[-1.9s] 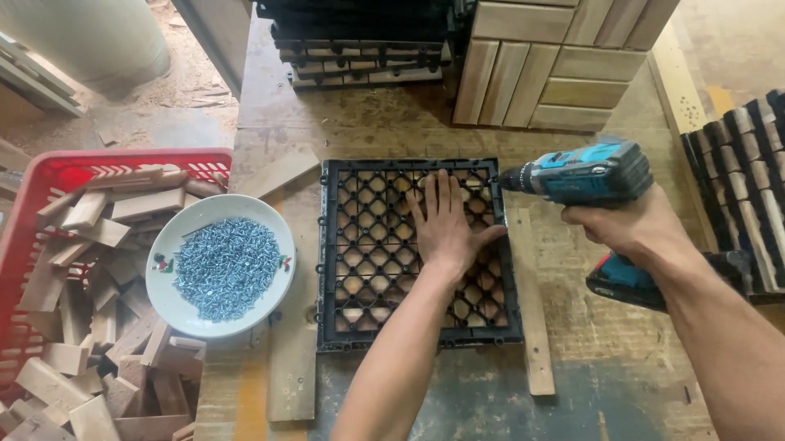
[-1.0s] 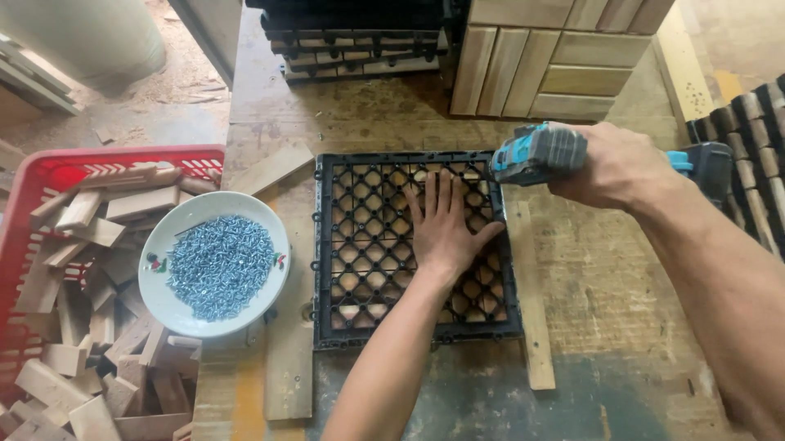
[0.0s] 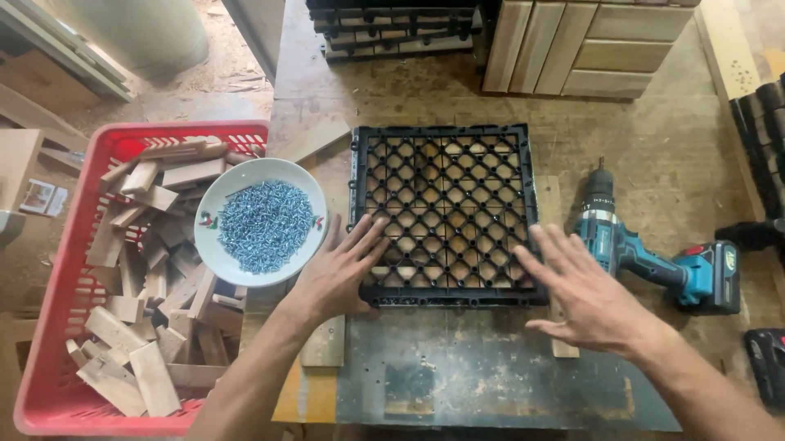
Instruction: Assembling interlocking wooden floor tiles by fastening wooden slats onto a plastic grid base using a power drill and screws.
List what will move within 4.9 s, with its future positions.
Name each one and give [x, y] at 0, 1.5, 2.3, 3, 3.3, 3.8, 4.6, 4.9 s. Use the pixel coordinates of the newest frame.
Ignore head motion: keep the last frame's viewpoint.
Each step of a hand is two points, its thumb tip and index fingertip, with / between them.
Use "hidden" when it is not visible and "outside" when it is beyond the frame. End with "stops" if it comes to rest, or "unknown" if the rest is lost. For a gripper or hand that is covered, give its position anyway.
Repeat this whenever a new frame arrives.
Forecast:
wooden floor tile with black plastic grid base: [446, 214] [484, 89] [470, 84] [452, 201] [457, 205] [457, 217] [447, 234] [446, 233]
left hand: [373, 316]/[390, 237] [360, 90]/[344, 59] [367, 92]/[362, 102] [356, 195]/[361, 204] [358, 202]/[373, 217] [356, 216]/[371, 224] [334, 234]/[349, 239] [329, 242]/[346, 240]
right hand: [526, 326]/[517, 245] [596, 98]/[600, 63] [577, 85]/[574, 87] [564, 204]/[540, 199] [588, 228]/[559, 202] [592, 231]/[557, 201] [569, 236]/[562, 257] [572, 236]/[555, 230]

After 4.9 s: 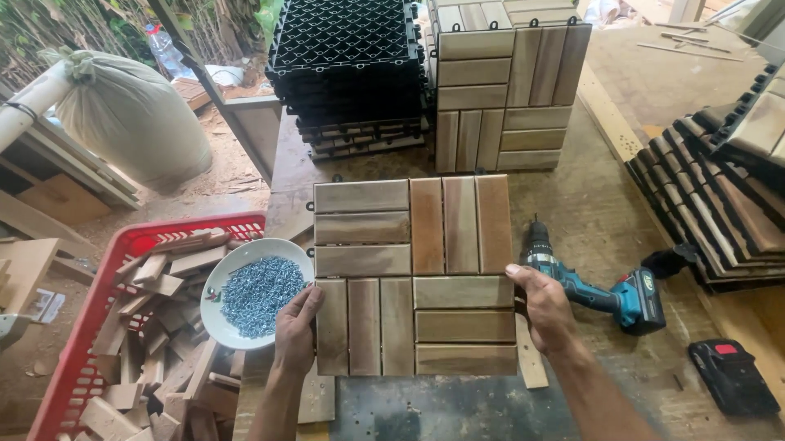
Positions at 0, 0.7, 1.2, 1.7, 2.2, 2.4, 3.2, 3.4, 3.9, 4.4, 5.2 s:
blue cordless drill: [591, 292] [591, 292] [591, 292] [591, 292] [591, 292] [591, 292] [591, 292] [574, 285] [601, 283] [618, 366] [634, 314]
wooden floor tile with black plastic grid base: [413, 277] [431, 276] [418, 277] [416, 238] [401, 185] [401, 196] [436, 287] stops
small screw: hidden hidden hidden hidden hidden hidden hidden hidden [263, 278] [510, 277] [516, 280]
left hand: [318, 293]/[333, 292] [326, 303]/[346, 288] [310, 289]/[334, 302] [317, 264]/[325, 243] [335, 194]/[331, 189] [324, 189]/[324, 189] [350, 272]/[337, 267] [289, 292]/[269, 286] [260, 282]/[262, 278] [494, 267]/[500, 273] [496, 281]/[475, 259]
right hand: [512, 268]/[501, 266] [523, 252]/[504, 256] [516, 248]/[504, 263] [497, 253]/[496, 246] [476, 206]/[483, 180] [487, 209]/[490, 190] [524, 283]/[522, 267] [583, 303]/[559, 257] [594, 310]/[610, 248] [609, 386]/[584, 361] [615, 340]/[622, 310]

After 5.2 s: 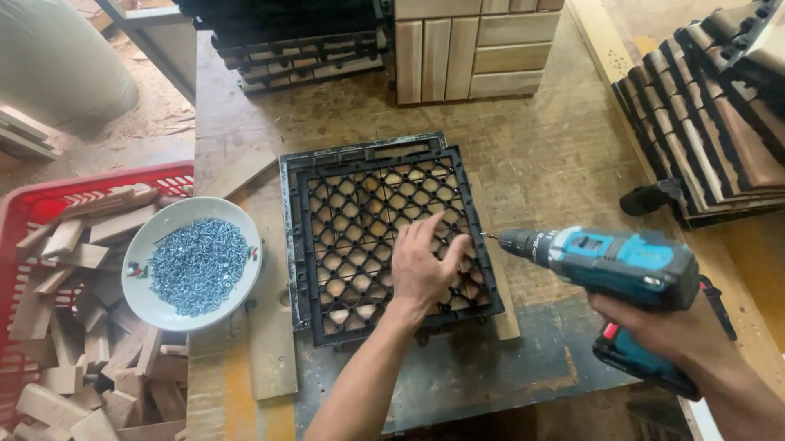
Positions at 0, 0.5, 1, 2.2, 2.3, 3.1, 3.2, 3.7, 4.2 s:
blue cordless drill: [619, 279] [554, 221] [537, 206] [575, 279] [603, 294] stops
wooden floor tile with black plastic grid base: [395, 245] [392, 243] [390, 243] [405, 140] [398, 129] [399, 201] [392, 203] [385, 219] [389, 222]
left hand: [465, 237]/[442, 212] [493, 272]/[437, 202] [492, 272]/[437, 204] [360, 156]/[343, 117] [360, 140]/[337, 97] [308, 243]/[276, 207] [300, 242]/[278, 213] [291, 251]/[280, 233] [287, 256]/[290, 241]
right hand: [591, 299]/[601, 265] [538, 250]/[538, 206] [544, 239]/[538, 216] [525, 240]/[517, 184] [500, 224]/[511, 157] [477, 216]/[484, 210] [473, 214]/[480, 208] [464, 223]/[465, 220] [480, 224]/[466, 211]

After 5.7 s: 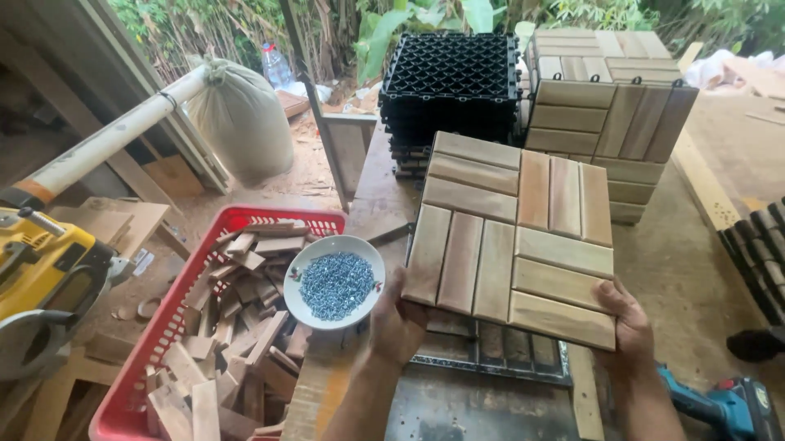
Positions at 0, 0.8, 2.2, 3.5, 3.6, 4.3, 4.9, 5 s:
wooden floor tile with black plastic grid base: [515, 233] [505, 264] outside outside outside hidden hidden hidden
left hand: [399, 268]/[422, 256] [395, 315]/[413, 308] [670, 268]/[676, 256] outside outside [530, 373]/[529, 357] [267, 403]/[269, 393] [257, 391]/[259, 381]
right hand: [604, 282]/[587, 266] [591, 321]/[582, 293] outside outside outside unknown

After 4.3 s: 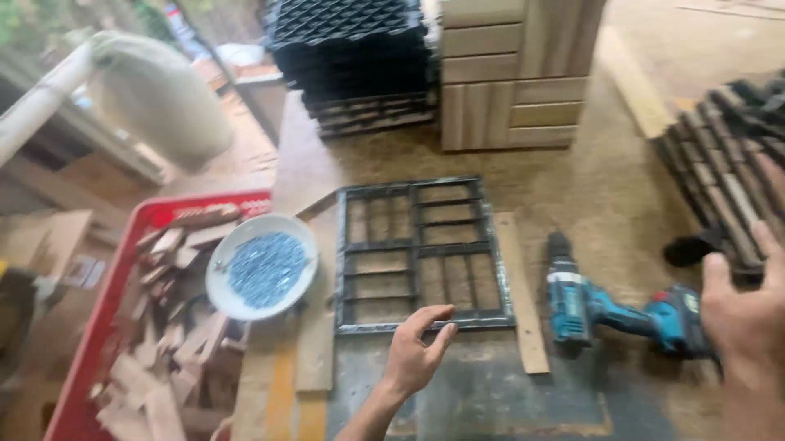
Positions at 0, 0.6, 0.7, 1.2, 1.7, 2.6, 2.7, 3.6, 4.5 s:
bunch of wooden slats: hidden hidden hidden hidden [180, 246] [148, 269] [145, 272] [178, 287] [169, 228]
left hand: [455, 328]/[454, 311] [200, 407]/[202, 397] [191, 396]/[194, 385] [184, 264]/[170, 263] [199, 262]/[177, 259] [130, 273]/[150, 256] [129, 273]/[143, 257] [166, 277]/[179, 281] [184, 230]/[178, 206]

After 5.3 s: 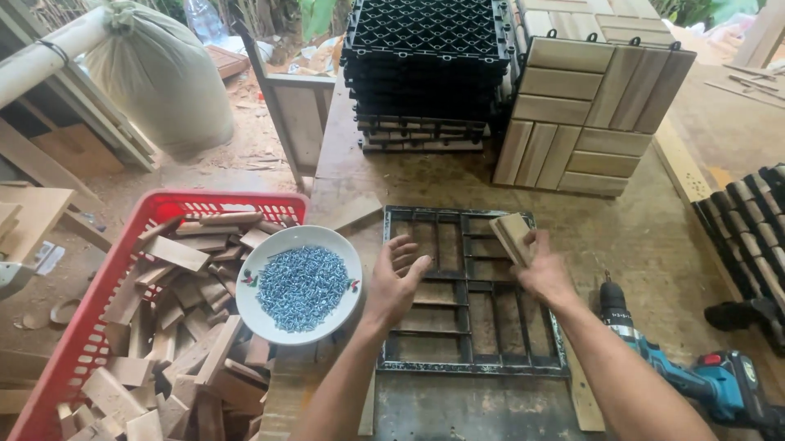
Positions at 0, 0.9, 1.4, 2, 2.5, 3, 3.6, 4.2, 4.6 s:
bunch of wooden slats: hidden [183, 258] [183, 260] [211, 207] [204, 184] [214, 192] [220, 178] [449, 207] [485, 228]
wooden slat: hidden hidden hidden [191, 249] [201, 248] [169, 233] hidden hidden hidden
left hand: [430, 261]/[405, 238] [178, 283]/[159, 271] [161, 273]/[154, 260] [152, 261]/[152, 264] [194, 257]/[194, 236] [172, 231]/[169, 220] [216, 234]/[213, 233] [364, 203]/[364, 188] [444, 230]/[434, 212]
right hand: [509, 267]/[523, 244] [200, 256]/[207, 241] [192, 267]/[194, 253] [219, 216]/[213, 209] [184, 209]/[202, 193] [193, 215]/[217, 198] [198, 202]/[224, 182] [422, 233]/[453, 200] [489, 265]/[492, 225]

